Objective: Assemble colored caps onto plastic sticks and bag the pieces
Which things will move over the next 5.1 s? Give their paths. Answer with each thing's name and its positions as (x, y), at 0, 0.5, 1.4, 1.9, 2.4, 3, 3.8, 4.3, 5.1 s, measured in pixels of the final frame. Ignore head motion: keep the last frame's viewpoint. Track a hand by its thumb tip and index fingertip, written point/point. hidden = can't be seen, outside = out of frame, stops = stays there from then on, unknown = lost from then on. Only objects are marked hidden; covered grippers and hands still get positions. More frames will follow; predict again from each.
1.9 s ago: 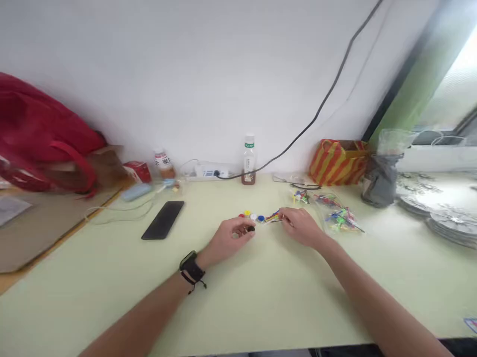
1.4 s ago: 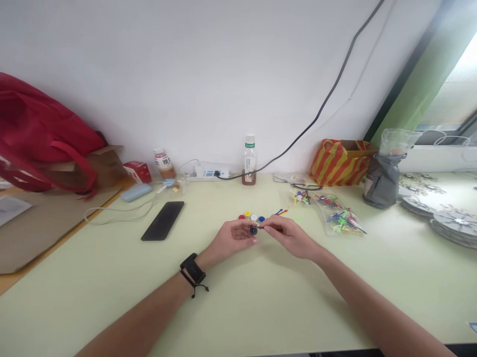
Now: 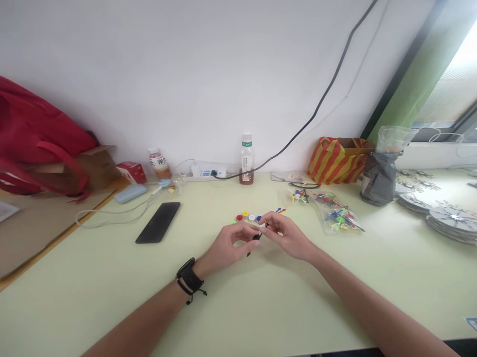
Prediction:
black round cap: (256, 237) (253, 229) (254, 230) (251, 229) (250, 227) (246, 222) (214, 211) (221, 218) (220, 217)
black plastic stick: (257, 239) (255, 231) (256, 230) (253, 229) (250, 229) (247, 222) (214, 210) (220, 216) (219, 217)
white plastic stick: hidden hidden hidden hidden hidden hidden (268, 223) (267, 227) (279, 226)
green round cap: (233, 223) (233, 223) (233, 223) (233, 223) (233, 223) (233, 223) (233, 223) (233, 223) (247, 229)
left hand: (258, 242)/(259, 239) (252, 233)/(254, 226) (252, 232)/(254, 226) (250, 230)/(252, 224) (249, 227)/(253, 221) (244, 221)/(246, 215) (217, 207)/(218, 208) (224, 214)/(226, 211) (249, 237)/(257, 224)
right hand: (261, 229)/(261, 227) (266, 227)/(261, 207) (258, 234)/(259, 228) (267, 230)/(285, 252) (261, 236)/(255, 219) (269, 219)/(274, 228) (282, 211)/(282, 215) (277, 224)/(273, 227) (285, 230)/(282, 227)

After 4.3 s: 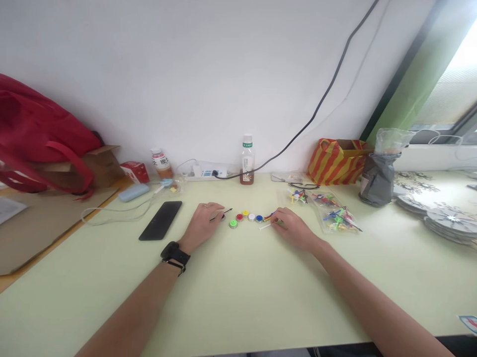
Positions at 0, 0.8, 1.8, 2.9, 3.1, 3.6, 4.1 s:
white round cap: (251, 216) (251, 216) (253, 233) (252, 226) (252, 226) (251, 227) (253, 232)
white plastic stick: (266, 226) (278, 225) (263, 237) (253, 228) (257, 227) (256, 228) (257, 232)
green round cap: (233, 223) (247, 227) (250, 216) stops
left hand: (224, 213)/(227, 210) (249, 235)/(256, 223) (247, 242)/(255, 225) (254, 247)/(260, 220) (254, 236)/(258, 223) (254, 234)/(256, 225) (257, 239)/(257, 235)
right hand: (276, 223)/(273, 226) (284, 229)/(281, 226) (262, 240)/(255, 232) (264, 222)/(269, 222) (262, 224)/(267, 224) stops

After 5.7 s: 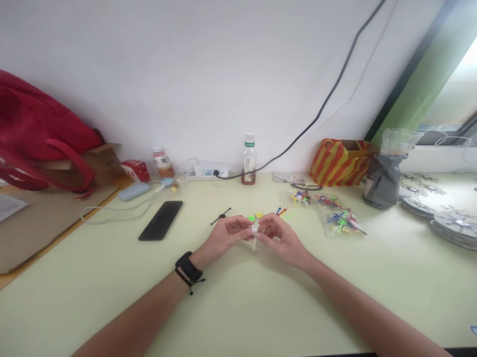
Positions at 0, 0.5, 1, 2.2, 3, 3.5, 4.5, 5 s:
white round cap: (254, 229) (254, 230) (254, 229) (226, 210) hidden hidden (229, 220) (229, 220)
white plastic stick: (255, 235) (256, 231) (254, 234) (226, 209) hidden hidden (231, 216) (231, 216)
green round cap: (251, 218) (251, 218) (251, 218) (251, 218) (251, 218) (251, 218) (246, 235) (253, 232)
red round cap: (240, 217) (240, 217) (240, 217) (240, 217) (240, 218) (250, 229) (256, 220) (256, 220)
left hand: (253, 232)/(256, 227) (254, 233)/(255, 227) (254, 232)/(256, 228) (228, 202)/(228, 204) (240, 224)/(244, 220) (250, 238)/(255, 235) (257, 237)/(251, 239) (260, 244)/(259, 231)
right hand: (258, 234)/(260, 228) (266, 230)/(269, 247) (259, 233)/(258, 230) (292, 200)/(295, 210) (292, 217)/(286, 218) (288, 221)/(282, 221) (278, 217)/(269, 215) (274, 215)/(274, 223)

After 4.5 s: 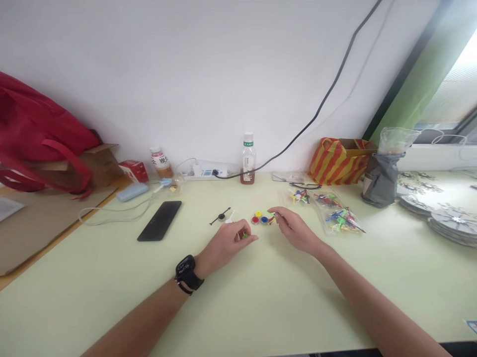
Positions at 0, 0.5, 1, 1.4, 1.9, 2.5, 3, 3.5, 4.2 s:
green round cap: (245, 234) (252, 232) (256, 228) (254, 228) (255, 232) (258, 233) (253, 225) stops
green plastic stick: (274, 216) (277, 225) (257, 231) (259, 227) (256, 232) (255, 237) (256, 230) stops
left hand: (257, 236)/(251, 238) (260, 243)/(259, 231) (261, 240)/(264, 226) (259, 235)/(261, 225) (256, 238)/(259, 232) (258, 235)/(263, 233) (252, 229)/(252, 222) stops
right hand: (278, 216)/(269, 214) (273, 214)/(273, 222) (261, 231)/(260, 230) (261, 230)/(262, 229) (259, 232)/(262, 231) (263, 228)/(261, 223) (268, 222)/(261, 215) (260, 232)/(260, 224) (265, 228)/(278, 251)

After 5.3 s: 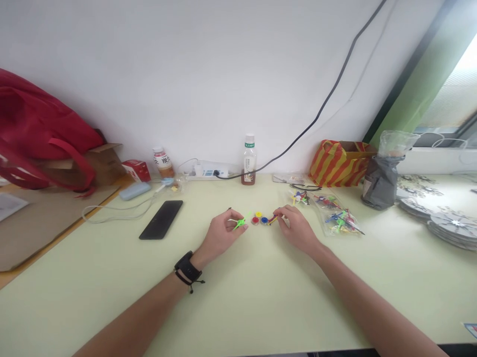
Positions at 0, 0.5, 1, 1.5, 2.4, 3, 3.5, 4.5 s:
red round cap: (255, 220) (255, 220) (255, 221) (254, 240) (254, 241) (254, 238) (251, 227) (252, 230)
red plastic stick: (274, 219) (274, 219) (274, 219) (274, 222) (274, 220) (279, 215) (276, 211) (254, 230)
yellow plastic stick: (278, 213) (278, 213) (278, 213) (271, 228) (275, 222) (276, 222) (276, 222) hidden
blue plastic stick: (276, 212) (276, 212) (276, 212) (272, 221) (273, 219) (275, 213) stops
left hand: (249, 226)/(243, 223) (236, 222)/(242, 221) (260, 249)/(267, 224) (256, 245)/(257, 242) (255, 248)/(260, 247) (256, 246)/(259, 243) (259, 238)/(258, 225) (258, 237)/(260, 230)
right hand: (281, 219)/(274, 217) (286, 221)/(278, 218) (283, 219)/(280, 222) (283, 220)/(278, 220) (283, 221)/(275, 215) (282, 216)/(280, 219) (275, 212)/(269, 218) (260, 232)/(261, 229)

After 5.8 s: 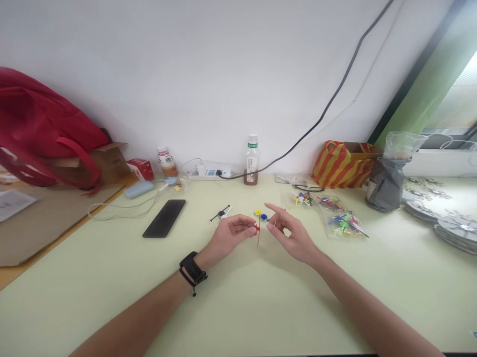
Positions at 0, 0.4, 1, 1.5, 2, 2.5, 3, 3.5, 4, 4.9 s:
red round cap: (256, 228) (256, 227) (256, 228) (257, 229) (255, 225) (256, 228) (257, 229) (257, 230) (246, 229) (234, 224)
red plastic stick: (259, 231) (259, 231) (257, 232) (258, 230) (257, 227) (258, 234) (258, 230) (256, 235) (245, 235) (239, 222)
yellow plastic stick: hidden hidden hidden hidden (274, 222) (272, 228) (277, 225) (282, 222) (285, 220) (272, 229)
left hand: (257, 231)/(257, 225) (256, 229)/(256, 224) (255, 230)/(256, 225) (256, 231)/(257, 227) (255, 229)/(256, 225) (256, 230)/(257, 225) (256, 229)/(256, 225) (258, 231)/(259, 226) (257, 234)/(248, 228) (238, 222)/(240, 213)
right hand: (269, 226)/(264, 210) (266, 227)/(272, 235) (265, 230)/(265, 208) (260, 235)/(263, 231) (268, 227)/(265, 211) (262, 233)/(259, 222) (271, 224)/(267, 239) (260, 233)/(260, 230) (286, 222)/(282, 222) (286, 229)/(283, 232)

